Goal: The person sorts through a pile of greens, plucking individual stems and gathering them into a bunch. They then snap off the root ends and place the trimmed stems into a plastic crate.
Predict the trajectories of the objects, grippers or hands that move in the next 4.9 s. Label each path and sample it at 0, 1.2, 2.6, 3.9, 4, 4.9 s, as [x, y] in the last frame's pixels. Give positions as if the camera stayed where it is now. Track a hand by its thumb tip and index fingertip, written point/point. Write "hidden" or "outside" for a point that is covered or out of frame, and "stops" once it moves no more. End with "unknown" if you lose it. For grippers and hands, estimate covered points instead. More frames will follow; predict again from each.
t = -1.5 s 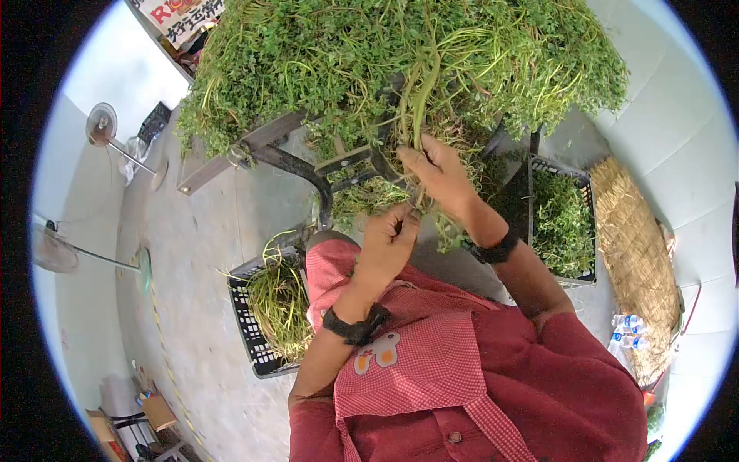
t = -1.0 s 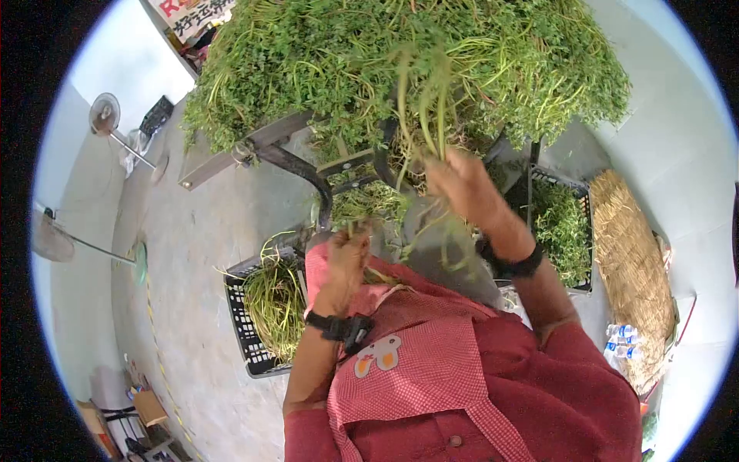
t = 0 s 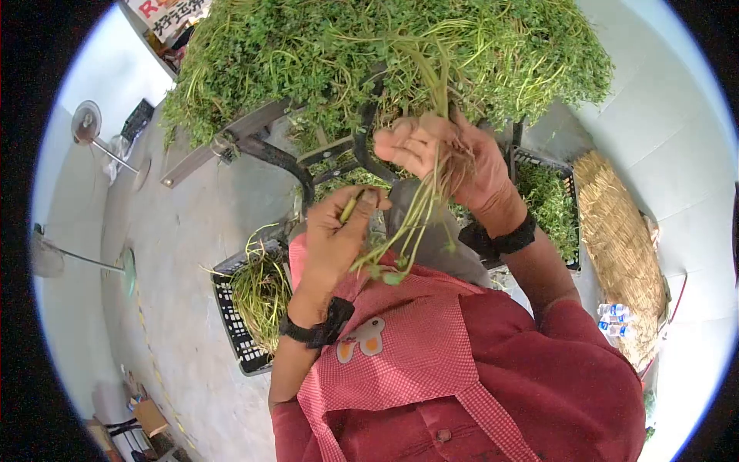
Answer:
bunch of leafy green stems: [348, 213] [374, 261] [352, 200] [339, 214] [328, 214] [398, 246]
green stalks with root end: [445, 150] [439, 196] [464, 170] [428, 200] [430, 201] [436, 210]
left hand: [368, 194]/[379, 195] [397, 226]/[405, 229] [367, 187]/[373, 175] [341, 184]/[345, 190] [319, 180]/[326, 190] [399, 242]/[406, 220]
right hand: [470, 105]/[433, 131] [428, 157]/[426, 188] [451, 188]/[452, 195] [425, 227]/[432, 206] [429, 224]/[435, 204] [435, 222]/[434, 207]

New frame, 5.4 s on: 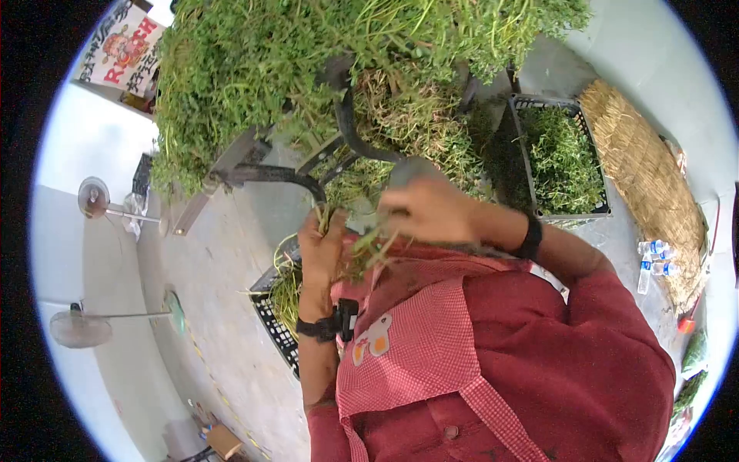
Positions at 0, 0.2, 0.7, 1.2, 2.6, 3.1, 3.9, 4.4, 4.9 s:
bunch of leafy green stems: [352, 248] [358, 245] [343, 237] [313, 249] [379, 218] [369, 232] [361, 245] [332, 248] [330, 255]
green stalks with root end: [390, 229] [402, 192] [444, 229] [478, 100] [407, 134] [421, 154] hidden hidden hidden
left hand: [343, 214]/[343, 214] [358, 214]/[362, 213] [351, 234]/[353, 228] [226, 233]/[249, 220] [389, 203]/[390, 203] [369, 206]/[373, 212] [357, 217]/[364, 221] [300, 220]/[308, 212] [302, 230]/[310, 222]
right hand: [389, 226]/[391, 211] [400, 197]/[396, 190] [374, 279]/[363, 260] [485, 87]/[471, 91] [406, 131]/[399, 135] [418, 172]/[417, 173] [467, 137]/[475, 134] [385, 158]/[386, 149] [360, 217]/[372, 220]

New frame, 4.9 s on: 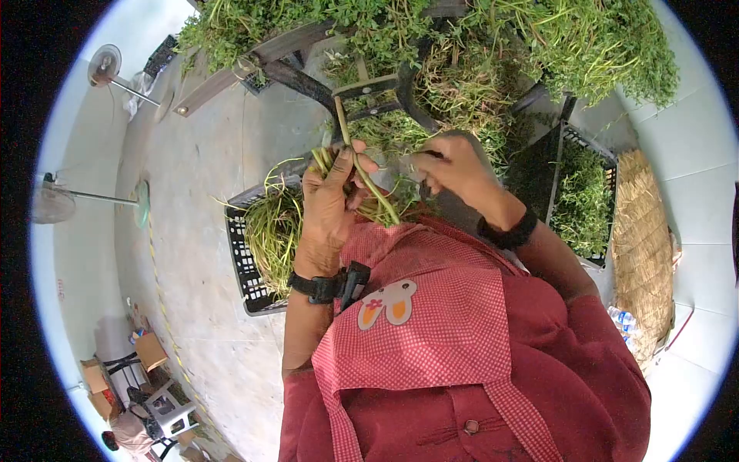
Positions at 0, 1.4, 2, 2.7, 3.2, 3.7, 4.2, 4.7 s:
bunch of leafy green stems: [367, 194] [334, 202] [350, 195] [366, 213] [354, 219] [357, 218] [351, 207] [349, 203]
left hand: [347, 153]/[359, 148] [256, 162]/[282, 152] [295, 151]/[326, 154] [294, 155]/[317, 185] [282, 145]/[297, 181] [279, 151]/[299, 191] [268, 158]/[299, 192] [262, 161]/[281, 192]
right hand: [412, 167]/[421, 175] [424, 113]/[419, 83] [376, 202]/[378, 190] [396, 153]/[401, 158] [367, 209]/[368, 198] [385, 170]/[391, 166] [385, 196]/[407, 217] [430, 176]/[424, 186]

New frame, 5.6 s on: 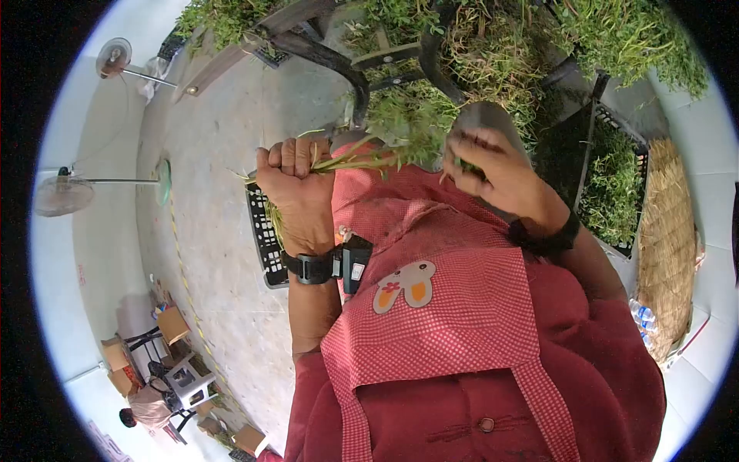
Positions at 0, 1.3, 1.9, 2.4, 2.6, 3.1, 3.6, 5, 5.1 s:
bunch of leafy green stems: [352, 162] [360, 155] [380, 164] [364, 157] [355, 160] [391, 170] [361, 152] [384, 177] [379, 178]
left hand: [271, 140]/[274, 170] [261, 133]/[271, 169] [274, 127]/[294, 165] [259, 123]/[277, 157] [249, 126]/[270, 162] [264, 107]/[295, 158] [287, 98]/[313, 133] [274, 125]/[299, 169] [274, 125]/[299, 169]
right hand: [448, 153]/[437, 161] [460, 169]/[442, 176] [423, 164]/[432, 193] [512, 238]/[521, 233] [587, 134]/[584, 125] [527, 120]/[510, 96] [361, 179]/[369, 164] [445, 123]/[434, 125] [435, 144]/[426, 139]

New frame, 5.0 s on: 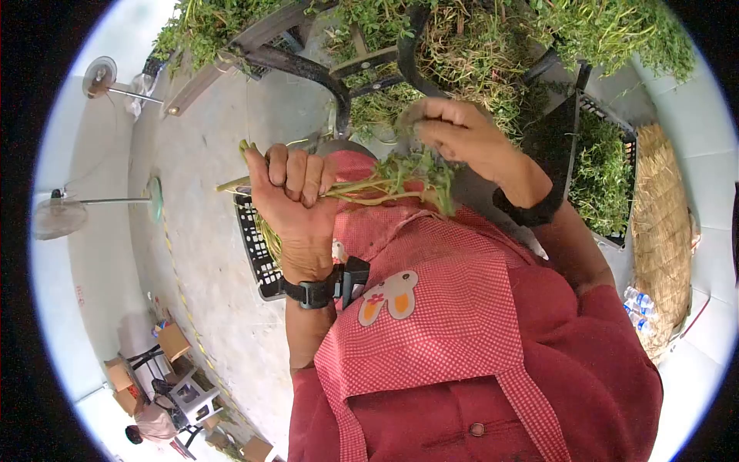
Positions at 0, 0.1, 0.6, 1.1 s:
right hand: [418, 129]/[407, 131] [406, 152]/[398, 147] [395, 177]/[391, 164] [410, 157]/[401, 154]

